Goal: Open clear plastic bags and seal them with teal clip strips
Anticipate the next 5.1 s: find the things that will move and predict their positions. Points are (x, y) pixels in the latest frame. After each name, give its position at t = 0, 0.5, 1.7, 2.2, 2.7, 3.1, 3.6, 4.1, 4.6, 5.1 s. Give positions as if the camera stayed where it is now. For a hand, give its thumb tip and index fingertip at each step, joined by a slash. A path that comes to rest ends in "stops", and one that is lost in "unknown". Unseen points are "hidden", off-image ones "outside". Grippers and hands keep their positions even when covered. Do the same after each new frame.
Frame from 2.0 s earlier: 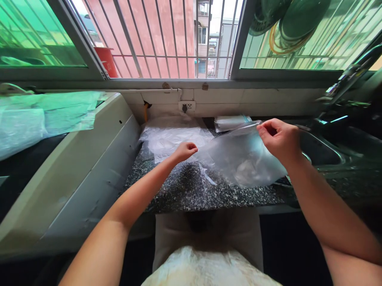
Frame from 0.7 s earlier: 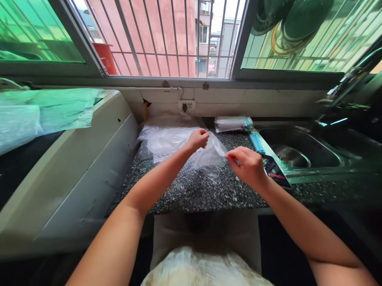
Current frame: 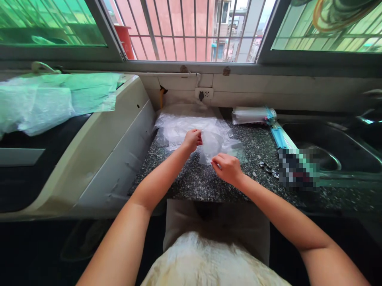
clear plastic bag: (213, 146) (213, 147) (215, 143) (220, 143) (220, 143) (221, 143) (221, 139) (223, 139) (216, 151) (216, 160)
left hand: (204, 134)/(201, 133) (201, 130)/(199, 130) (207, 122)/(205, 122) (207, 120)/(206, 120) (209, 119)/(209, 119) (211, 119)/(209, 119) (206, 118)/(206, 119) (202, 116)/(203, 121) (203, 119)/(203, 124) (220, 133)/(217, 139)
right hand: (212, 161)/(213, 164) (208, 164)/(214, 159) (228, 157)/(222, 151) (236, 156)/(238, 151) (235, 155)/(233, 156) (230, 157)/(231, 155) (244, 145)/(241, 149) (256, 125)/(255, 127) (254, 133)/(252, 134) (221, 141)/(220, 132)

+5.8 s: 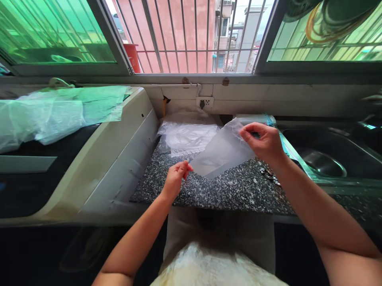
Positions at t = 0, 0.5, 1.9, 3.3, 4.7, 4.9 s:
clear plastic bag: (223, 150) (225, 148) (222, 157) (216, 156) (220, 155) (221, 155)
left hand: (188, 159)/(192, 170) (195, 160)/(194, 163) (229, 137)/(228, 141) (217, 133)/(212, 134) (222, 137)/(221, 140) (224, 137)/(222, 138)
right hand: (241, 131)/(240, 134) (243, 132)/(243, 135) (231, 148)/(231, 136) (227, 147)/(231, 151) (236, 140)/(238, 143) (238, 139)/(240, 141)

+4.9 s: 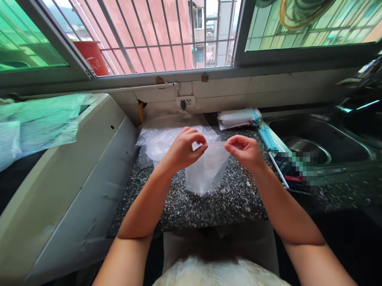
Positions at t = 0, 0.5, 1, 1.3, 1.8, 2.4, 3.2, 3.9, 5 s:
clear plastic bag: (207, 167) (205, 166) (199, 157) (194, 152) (192, 147) (193, 147) (208, 162) (210, 162) (221, 163)
left hand: (207, 145)/(206, 147) (209, 142)/(206, 147) (195, 134)/(194, 140) (188, 130)/(187, 136) (181, 127)/(181, 131) (182, 128)/(182, 133) (207, 143)/(204, 149) (210, 146)/(206, 142) (207, 142)/(208, 146)
right hand: (224, 146)/(226, 147) (216, 155)/(218, 152) (208, 164)/(212, 162) (207, 163)/(210, 165) (209, 163)/(211, 165) (210, 167)/(211, 165) (215, 150)/(216, 149) (221, 146)/(222, 146) (222, 148)/(222, 150)

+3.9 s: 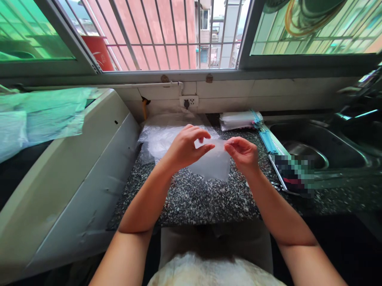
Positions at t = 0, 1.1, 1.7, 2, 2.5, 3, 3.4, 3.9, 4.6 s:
clear plastic bag: (213, 160) (223, 162) (221, 163) (220, 164) (211, 155) (209, 153) (213, 154) (212, 156) (211, 159)
left hand: (213, 145)/(209, 141) (211, 141)/(212, 145) (215, 144)/(220, 142) (215, 146)/(219, 150) (199, 132)/(204, 134) (200, 133)/(205, 136) (206, 137)/(205, 117) (208, 139)/(206, 140) (212, 141)/(208, 139)
right hand: (224, 145)/(225, 146) (225, 148)/(224, 150) (216, 149)/(218, 151) (215, 149)/(216, 151) (217, 151)/(220, 144) (217, 147)/(216, 151) (222, 146)/(220, 150) (219, 149)/(220, 152) (214, 151)/(216, 156)

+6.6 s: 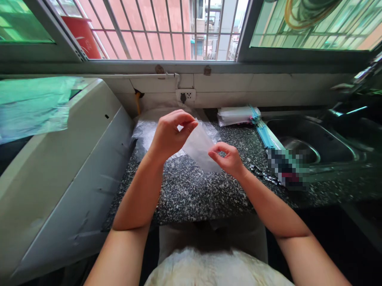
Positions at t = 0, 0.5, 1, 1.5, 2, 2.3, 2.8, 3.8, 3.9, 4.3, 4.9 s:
clear plastic bag: (201, 148) (198, 145) (196, 145) (193, 142) (188, 139) (188, 139) (183, 136) (179, 133) (178, 133) (179, 134) (192, 145)
left hand: (197, 122)/(195, 128) (192, 119)/(189, 124) (189, 118)/(187, 123) (185, 116)/(183, 120) (178, 112)/(175, 116) (178, 113)/(176, 118) (168, 109)/(166, 111) (164, 107)/(160, 109) (163, 107)/(159, 109) (164, 108)/(162, 110) (187, 122)/(186, 127)

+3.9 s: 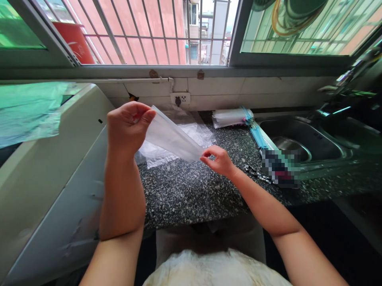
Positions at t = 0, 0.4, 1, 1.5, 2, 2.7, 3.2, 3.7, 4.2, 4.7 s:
clear plastic bag: (173, 136) (174, 137) (186, 147) (187, 147) (196, 154) (203, 160) (206, 162) (208, 161) (210, 157) (209, 157)
left hand: (156, 111)/(153, 113) (158, 112)/(155, 114) (180, 125)/(179, 130) (184, 126)/(182, 130) (194, 131)/(193, 137) (205, 139)/(201, 144) (208, 141)/(206, 147) (211, 144)/(207, 143) (208, 140)/(204, 145) (208, 141)/(205, 146)
right hand: (199, 157)/(203, 159) (201, 156)/(203, 154) (201, 157)/(204, 157) (202, 157)/(205, 157) (202, 156)/(205, 161) (205, 155)/(208, 160) (207, 154)/(209, 157) (211, 151)/(213, 156) (217, 147)/(218, 151) (217, 140)/(218, 146)

